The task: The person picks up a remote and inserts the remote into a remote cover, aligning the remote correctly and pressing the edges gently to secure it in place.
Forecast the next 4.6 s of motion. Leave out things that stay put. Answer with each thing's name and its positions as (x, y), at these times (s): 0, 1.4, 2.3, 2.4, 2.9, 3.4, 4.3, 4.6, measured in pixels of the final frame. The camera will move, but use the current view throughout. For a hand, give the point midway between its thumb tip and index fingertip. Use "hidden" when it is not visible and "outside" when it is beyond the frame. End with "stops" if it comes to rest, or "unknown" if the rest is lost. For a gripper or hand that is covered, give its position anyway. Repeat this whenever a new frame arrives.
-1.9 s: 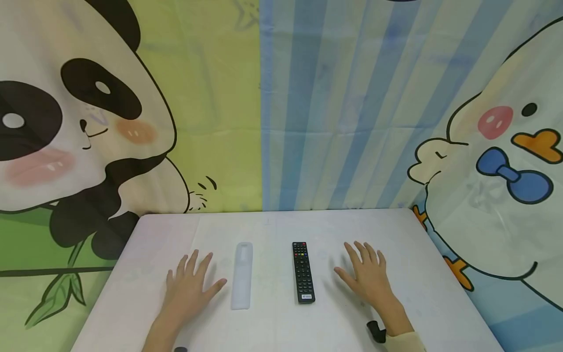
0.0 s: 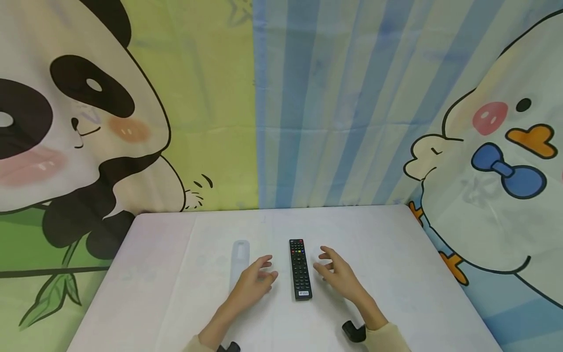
black remote control: (300, 269) (300, 269) (291, 264) (290, 264) (291, 264) (293, 260) (290, 261) (283, 268)
left hand: (273, 266) (292, 272) (282, 268) (280, 268) (281, 271) (279, 277) (281, 272) (280, 269)
right hand: (315, 256) (302, 267) (295, 263) (293, 264) (291, 265) (294, 262) (293, 266) (288, 268)

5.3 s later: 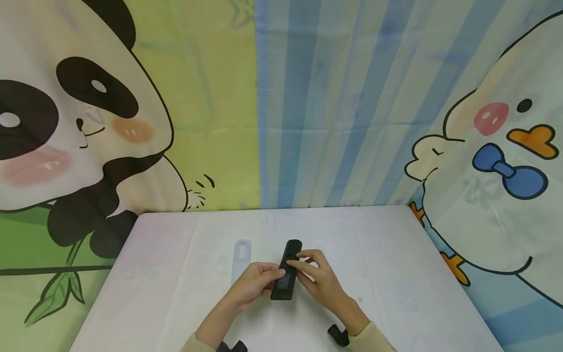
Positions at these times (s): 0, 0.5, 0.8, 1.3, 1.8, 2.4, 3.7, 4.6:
black remote control: (287, 270) (287, 267) (286, 266) (288, 267) (283, 268) (273, 252) (255, 225) (249, 230)
left hand: (284, 274) (284, 271) (283, 271) (283, 271) (278, 272) (250, 266) (231, 256) (233, 254)
right hand: (290, 268) (292, 264) (295, 258) (291, 254) (284, 256) (275, 241) (256, 217) (249, 221)

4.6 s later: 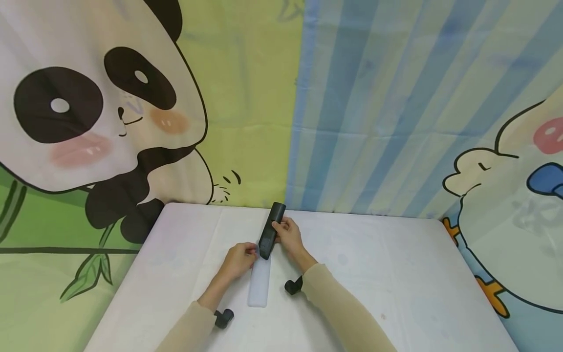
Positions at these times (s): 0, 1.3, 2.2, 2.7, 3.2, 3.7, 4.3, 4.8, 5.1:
black remote control: (272, 231) (301, 235) (309, 241) (298, 233) (296, 233) (297, 236) (296, 235) (304, 239) (317, 252)
translucent silicone remote cover: (259, 275) (289, 297) (305, 310) (308, 301) (295, 291) (296, 288) (302, 303) (304, 308) (305, 319)
left hand: (254, 253) (286, 261) (302, 270) (297, 264) (297, 264) (298, 267) (295, 265) (298, 270) (304, 280)
right hand: (272, 221) (303, 225) (311, 230) (315, 270) (308, 275) (304, 277) (310, 281) (311, 279) (315, 256)

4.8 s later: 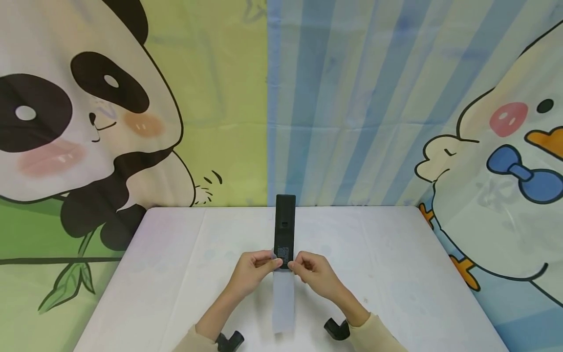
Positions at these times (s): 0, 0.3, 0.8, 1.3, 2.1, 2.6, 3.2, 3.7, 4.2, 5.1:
black remote control: (284, 233) (297, 244) (297, 252) (296, 249) (285, 247) (289, 245) (291, 244) (305, 244) stops
translucent silicone remote cover: (283, 296) (285, 307) (288, 313) (283, 304) (283, 310) (282, 308) (286, 308) (292, 307) (286, 300) (288, 301)
left hand: (279, 262) (286, 272) (285, 270) (287, 268) (280, 254) (282, 248) (286, 248) (287, 262) (284, 267) (295, 262)
right hand: (292, 269) (295, 247) (292, 253) (291, 251) (297, 279) (297, 272) (294, 250) (297, 241) (295, 248) (297, 247)

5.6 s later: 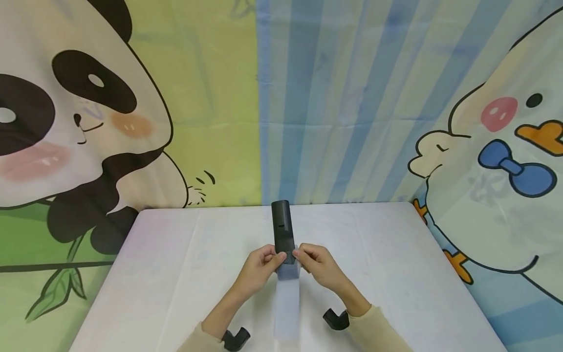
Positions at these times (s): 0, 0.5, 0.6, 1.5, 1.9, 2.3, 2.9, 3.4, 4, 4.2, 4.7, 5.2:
black remote control: (284, 240) (283, 242) (283, 242) (293, 250) (291, 252) (296, 243) (281, 235) (279, 247) (279, 244) (279, 245) (291, 244) (295, 248)
translucent silicone remote cover: (287, 297) (296, 296) (292, 299) (284, 302) (283, 299) (285, 291) (287, 285) (284, 297) (288, 292) (287, 294) (290, 294) (291, 297)
left hand: (281, 261) (281, 264) (281, 265) (279, 267) (278, 262) (286, 251) (277, 233) (276, 225) (276, 224) (275, 225) (276, 235) (280, 265)
right hand: (298, 261) (295, 254) (295, 255) (288, 239) (285, 243) (291, 236) (293, 251) (291, 259) (288, 247) (286, 247) (289, 234) (290, 232)

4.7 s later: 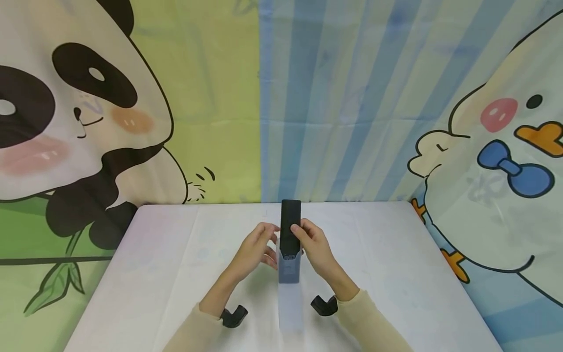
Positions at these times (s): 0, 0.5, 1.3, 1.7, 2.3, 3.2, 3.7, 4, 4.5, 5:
black remote control: (290, 242) (295, 245) (294, 249) (289, 251) (279, 251) (282, 253) (282, 252) (291, 258) stops
left hand: (276, 232) (279, 262) (281, 256) (284, 235) (271, 229) (278, 230) (279, 231) (285, 241) (279, 261) (282, 250)
right hand: (288, 231) (289, 229) (290, 236) (286, 235) (290, 261) (290, 242) (286, 244) (288, 231) (291, 232) (292, 234)

